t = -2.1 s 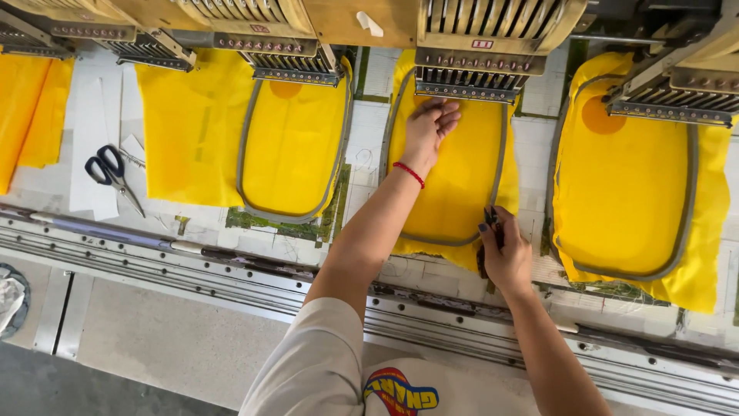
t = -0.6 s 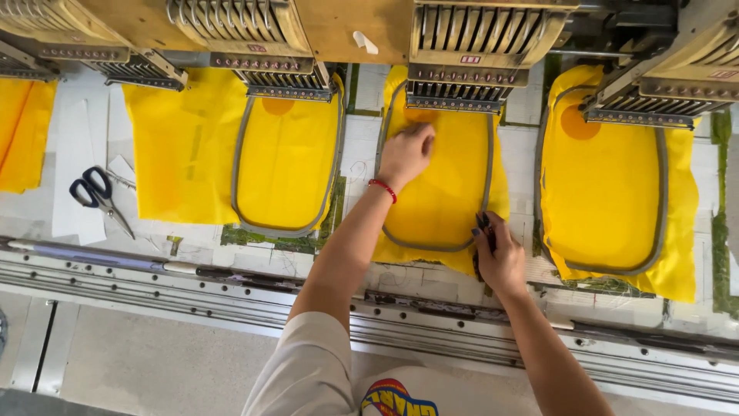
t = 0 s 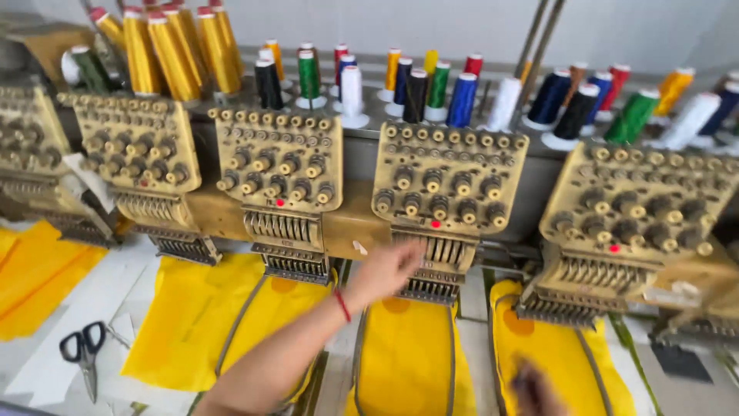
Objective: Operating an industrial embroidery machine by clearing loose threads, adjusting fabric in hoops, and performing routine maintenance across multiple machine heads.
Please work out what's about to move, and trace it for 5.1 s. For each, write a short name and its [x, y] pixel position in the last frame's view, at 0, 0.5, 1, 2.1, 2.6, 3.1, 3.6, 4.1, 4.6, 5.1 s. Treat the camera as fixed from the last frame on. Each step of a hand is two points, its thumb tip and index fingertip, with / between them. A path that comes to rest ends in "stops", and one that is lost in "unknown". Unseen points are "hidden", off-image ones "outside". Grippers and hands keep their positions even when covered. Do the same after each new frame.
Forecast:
thread snips with attached key bunch: [523, 379] [589, 61] [538, 41] [550, 45] [549, 45] [593, 91] [540, 194] [568, 181] [579, 161] [570, 158]
left hand: [421, 258]/[424, 262] [494, 100]/[501, 111] [492, 134]/[495, 137] [499, 151]/[509, 152] [496, 159]/[504, 160] [484, 152]/[495, 146] [426, 90]/[435, 56] unknown
right hand: [518, 371]/[516, 351] [591, 71]/[598, 44] [537, 49]/[548, 31] [553, 52]/[551, 24] [540, 44]/[551, 49] [558, 89]/[550, 116] [512, 188]/[505, 185] [536, 182]/[528, 184] [544, 165]/[541, 171] [537, 159]/[532, 166]

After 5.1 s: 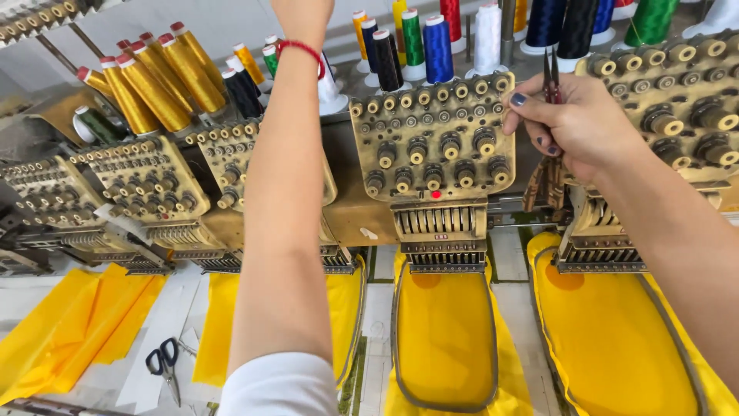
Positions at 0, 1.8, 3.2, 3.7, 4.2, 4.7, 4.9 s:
thread snips with attached key bunch: [552, 90] [503, 49] hidden [623, 289] [522, 383] [529, 359] [509, 330]
left hand: [343, 12]/[357, 5] [475, 58]/[477, 66] [476, 69]/[466, 80] [474, 254]/[475, 248] [467, 282]/[465, 275] [467, 303]/[472, 303] [473, 341]/[481, 338]
right hand: [515, 101]/[510, 110] [518, 41]/[504, 40] unknown

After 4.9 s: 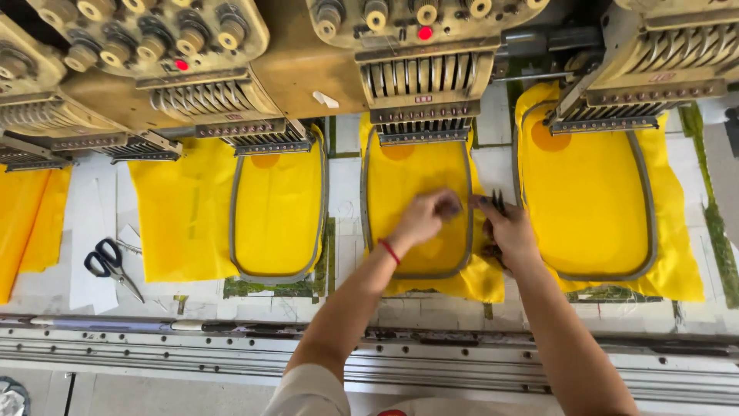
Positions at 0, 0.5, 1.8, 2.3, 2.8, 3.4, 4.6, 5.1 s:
thread snips with attached key bunch: [498, 208] [483, 312] [489, 301] [493, 317] [478, 239] [473, 248] stops
left hand: [451, 215]/[461, 213] [436, 196]/[439, 181] [444, 62]/[448, 70] [446, 177]/[439, 161] [450, 199]/[452, 196] [450, 201]/[452, 198] [445, 155]/[449, 150] [445, 154]/[449, 152]
right hand: [479, 197]/[474, 216] [433, 341]/[429, 342] [468, 317]/[454, 309] [470, 345]/[458, 340] [469, 238]/[462, 224] [466, 202]/[446, 194] [458, 152]/[456, 153] [458, 151]/[454, 153]

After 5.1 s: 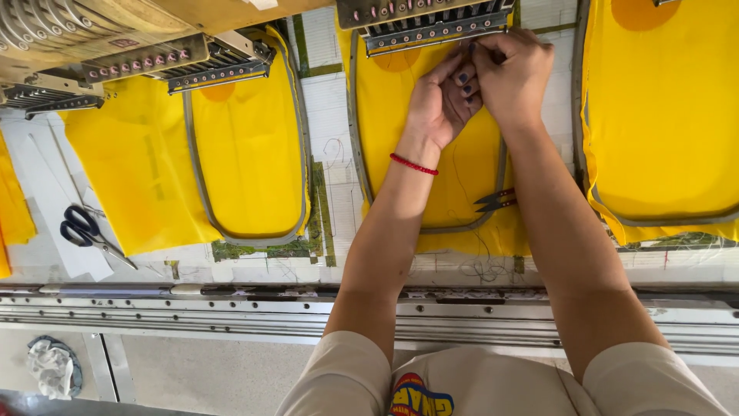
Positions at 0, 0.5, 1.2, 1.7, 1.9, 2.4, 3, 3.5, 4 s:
left hand: [462, 55]/[468, 50] [462, 54]/[461, 59] [464, 51]/[464, 50] [466, 51]/[460, 55] [466, 50]/[460, 52] [465, 50]/[459, 54] [471, 37]/[461, 53] [469, 24]/[457, 30] [470, 37]/[484, 27]
right hand: [482, 49]/[475, 53] [483, 46]/[476, 51] [486, 43]/[479, 48] [485, 43]/[479, 48] [486, 43]/[481, 50] [482, 42]/[476, 46] [484, 39]/[484, 52] [480, 40]/[473, 42] [510, 204]/[496, 191]

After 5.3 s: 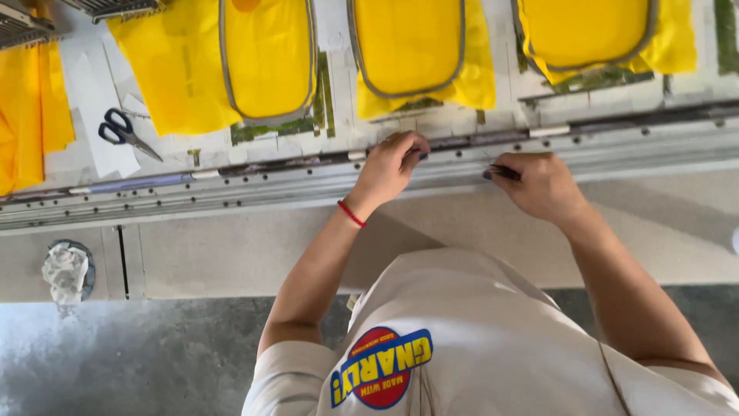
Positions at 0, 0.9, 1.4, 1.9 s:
thread snips with attached key bunch: [503, 172] hidden hidden outside
left hand: [419, 151]/[428, 148] [442, 279]/[454, 276] [505, 291]/[522, 262] [708, 280]/[721, 232]

